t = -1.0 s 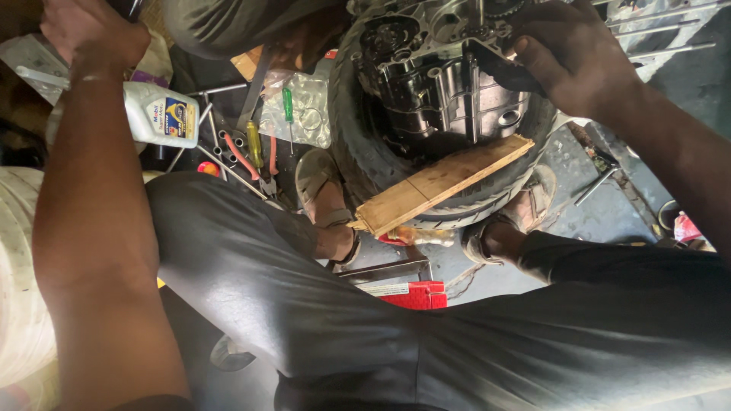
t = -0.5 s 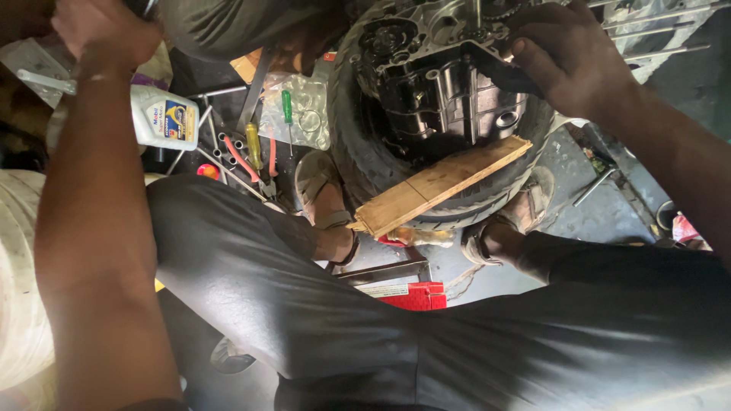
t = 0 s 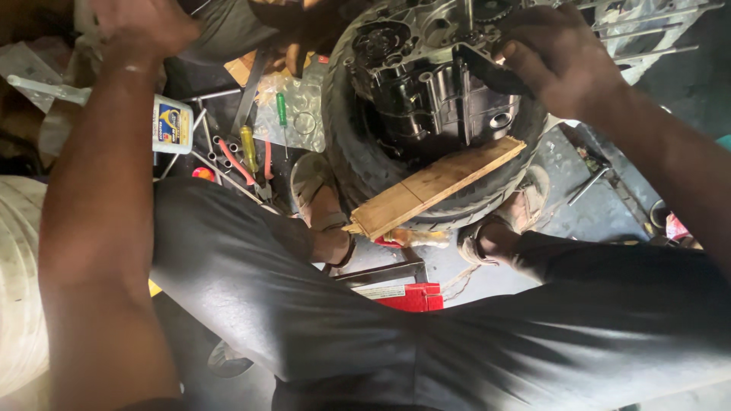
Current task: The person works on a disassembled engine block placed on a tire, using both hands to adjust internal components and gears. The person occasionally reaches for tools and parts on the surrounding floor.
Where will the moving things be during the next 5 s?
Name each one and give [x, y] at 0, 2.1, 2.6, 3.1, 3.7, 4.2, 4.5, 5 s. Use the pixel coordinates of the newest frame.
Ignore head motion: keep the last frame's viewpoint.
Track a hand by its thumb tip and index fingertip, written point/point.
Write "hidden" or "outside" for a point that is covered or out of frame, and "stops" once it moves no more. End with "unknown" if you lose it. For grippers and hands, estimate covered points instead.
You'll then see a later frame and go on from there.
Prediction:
left hand: [193, 23]/outside [199, 27]/[171, 2] [193, 26]/[173, 0] [196, 28]/[173, 1] [201, 26]/[174, 0] [195, 22]/outside [199, 28]/outside [201, 33]/outside
right hand: [512, 52]/[509, 51] [510, 49]/[509, 36] [511, 51]/[507, 45] [512, 49]/[508, 34] [513, 50]/[509, 48] [510, 52]/[508, 44] stops

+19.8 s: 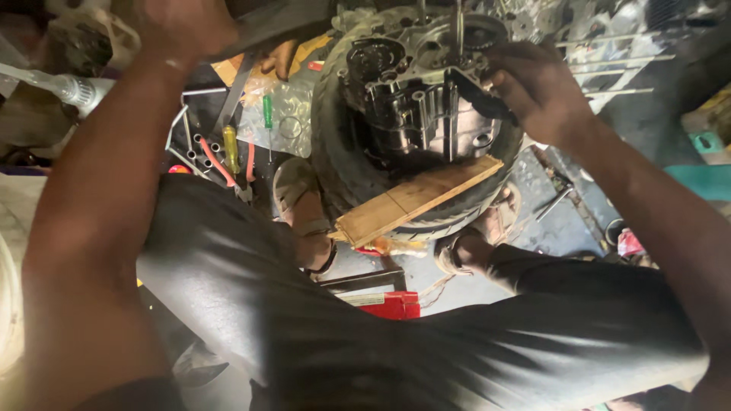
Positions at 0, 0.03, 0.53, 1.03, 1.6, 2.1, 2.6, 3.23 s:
right hand: [500, 78]/[492, 71] [498, 79]/[490, 72] [484, 79]/[477, 83] [487, 76]/[481, 80] stops

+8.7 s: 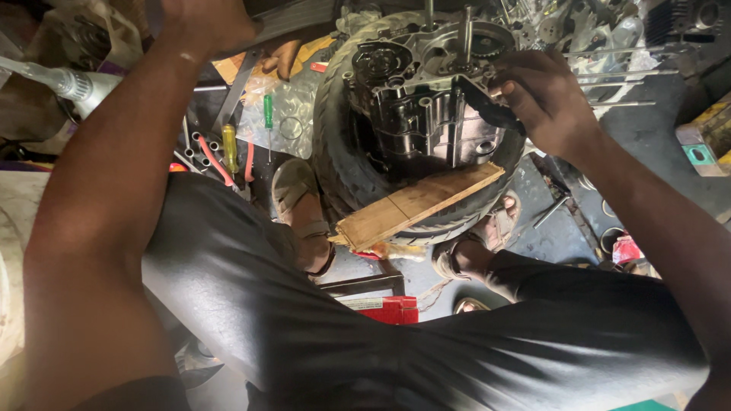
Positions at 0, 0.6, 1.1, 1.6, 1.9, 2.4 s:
left hand: [254, 27]/[236, 8] [255, 24]/[239, 10] [257, 23]/[242, 12] [251, 25]/[232, 4] [253, 25]/[230, 1] [254, 23]/outside

